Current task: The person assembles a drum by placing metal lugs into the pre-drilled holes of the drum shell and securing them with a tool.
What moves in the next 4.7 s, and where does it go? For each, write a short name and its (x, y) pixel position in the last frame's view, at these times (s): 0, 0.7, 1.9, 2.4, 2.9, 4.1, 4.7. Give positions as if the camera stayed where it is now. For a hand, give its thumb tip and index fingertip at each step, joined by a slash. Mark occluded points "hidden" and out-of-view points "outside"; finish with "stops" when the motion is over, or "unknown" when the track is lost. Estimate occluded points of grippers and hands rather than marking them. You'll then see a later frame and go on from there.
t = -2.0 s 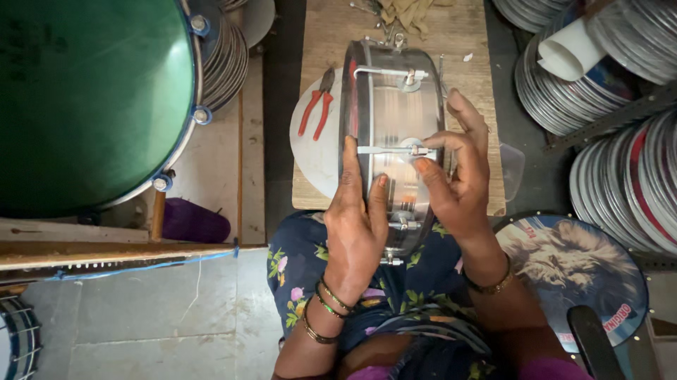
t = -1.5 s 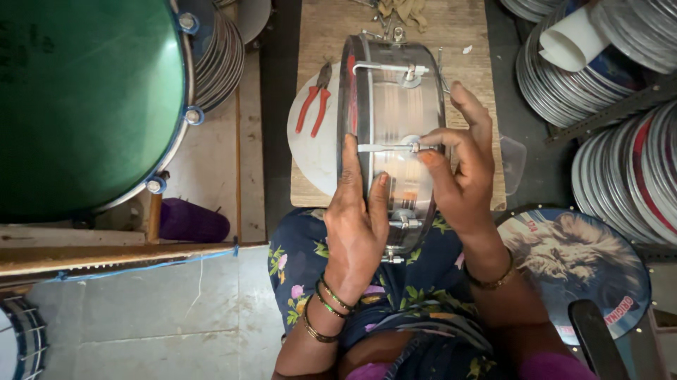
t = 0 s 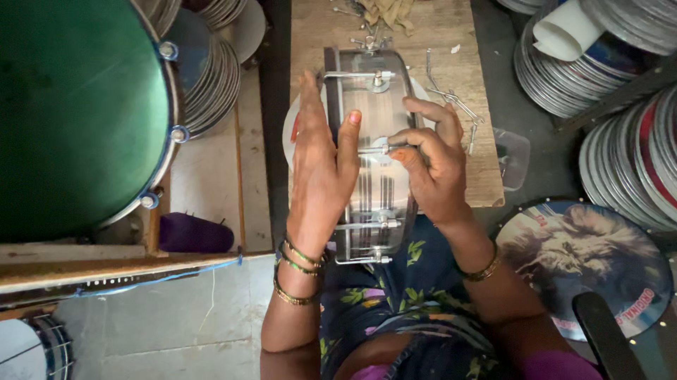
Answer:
steel drum shell with head: (372, 153) (372, 153) (374, 137) (375, 142) (375, 162) (376, 160) (380, 152)
left hand: (354, 118)/(304, 79) (356, 107)/(315, 75) (353, 232)/(335, 221) (349, 246)/(331, 236) (431, 364)/(464, 351) outside/(225, 327) (353, 120)/(314, 85)
right hand: (390, 150)/(392, 141) (397, 146)/(399, 146) (393, 226)/(404, 219) (392, 225)/(404, 211) (400, 225)/(414, 206) (402, 214)/(412, 207) (402, 224)/(412, 208)

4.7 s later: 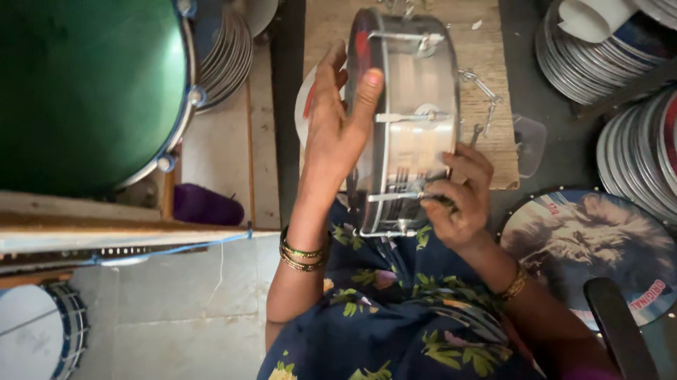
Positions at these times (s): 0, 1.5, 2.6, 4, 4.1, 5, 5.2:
steel drum shell with head: (403, 121) (406, 129) (395, 158) (397, 140) (398, 145) (403, 115) (403, 119)
left hand: (379, 82)/(338, 45) (387, 109)/(356, 53) (383, 192)/(344, 141) (355, 221)/(342, 195) (358, 220)/(346, 195) (326, 214)/(322, 166) (328, 180)/(312, 133)
right hand: (421, 201)/(432, 185) (434, 157)/(442, 143) (436, 145)/(434, 134) (448, 66)/(423, 77) (448, 56)/(424, 66) (404, 138)/(404, 126) (402, 140)/(403, 127)

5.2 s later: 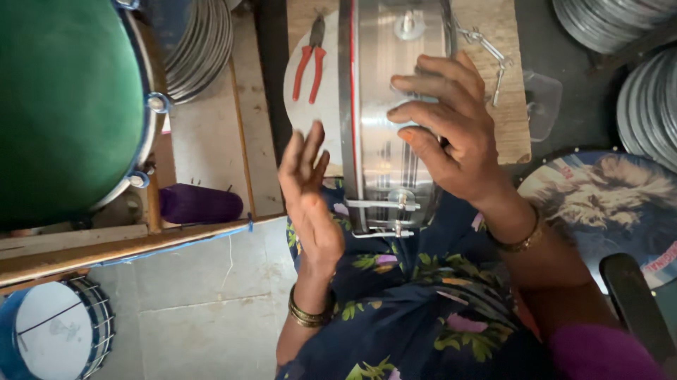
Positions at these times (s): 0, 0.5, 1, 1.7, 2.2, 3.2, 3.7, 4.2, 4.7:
steel drum shell with head: (395, 111) (403, 111) (406, 83) (407, 89) (410, 92) (399, 113) stops
metal hook tension rod: hidden hidden hidden hidden (517, 90) (428, 111) hidden hidden hidden
left hand: (313, 195)/(294, 135) (375, 137)/(331, 88) (363, 141)/(328, 103) (364, 142)/(332, 112) (377, 137)/(342, 95) (386, 139)/(346, 93) (393, 138)/(350, 96) (404, 139)/(355, 88) (413, 140)/(368, 95)
right hand: (395, 136)/(396, 119) (456, 122)/(449, 95) (550, 89)/(549, 87) (511, 87)/(501, 77) (529, 98)/(528, 95) (407, 127)/(427, 97) (421, 117)/(449, 111) (434, 101)/(468, 110) (457, 95)/(495, 108)

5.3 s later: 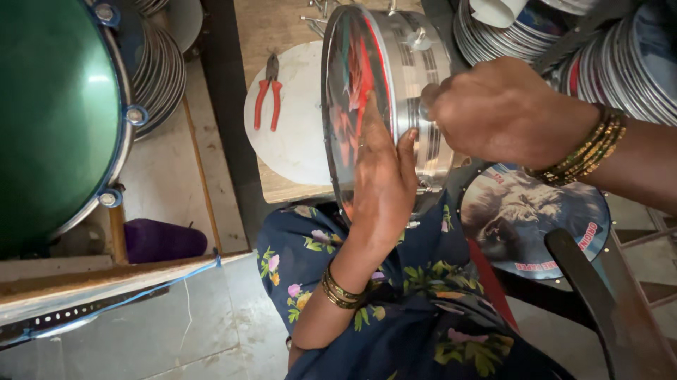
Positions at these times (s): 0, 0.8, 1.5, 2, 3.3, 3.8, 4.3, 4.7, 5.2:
metal hook tension rod: hidden (454, 73) (405, 82) (387, 108) (386, 102) (425, 77) (442, 95) (431, 88) (444, 96)
left hand: (409, 131)/(365, 91) (403, 130)/(361, 92) (391, 133)/(354, 90) (391, 137)/(340, 98) (395, 137)/(364, 109) (381, 139)/(356, 108) (379, 138)/(352, 106) (381, 136)/(352, 102) (371, 139)/(341, 106)
right hand: (455, 119)/(457, 108) (475, 91)/(469, 80) (439, 65)/(434, 50) (410, 104)/(408, 96) (413, 120)/(402, 90) (469, 83)/(445, 62) (459, 91)/(460, 74) (433, 103)/(442, 85) (477, 94)/(459, 71)

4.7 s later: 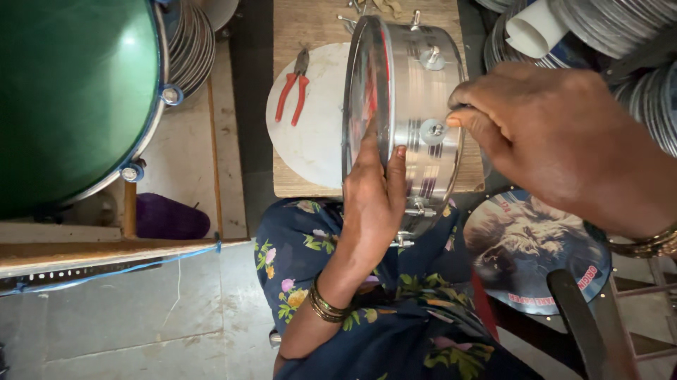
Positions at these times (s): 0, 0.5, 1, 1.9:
metal hook tension rod: (457, 110) (467, 120) (424, 131) (419, 132)
left hand: (397, 149)/(374, 110) (386, 149)/(362, 111) (396, 147)/(373, 108) (404, 156)/(346, 116)
right hand: (456, 126)/(468, 109) (501, 124)/(487, 98) (443, 137)/(450, 122) (450, 140)/(480, 127)

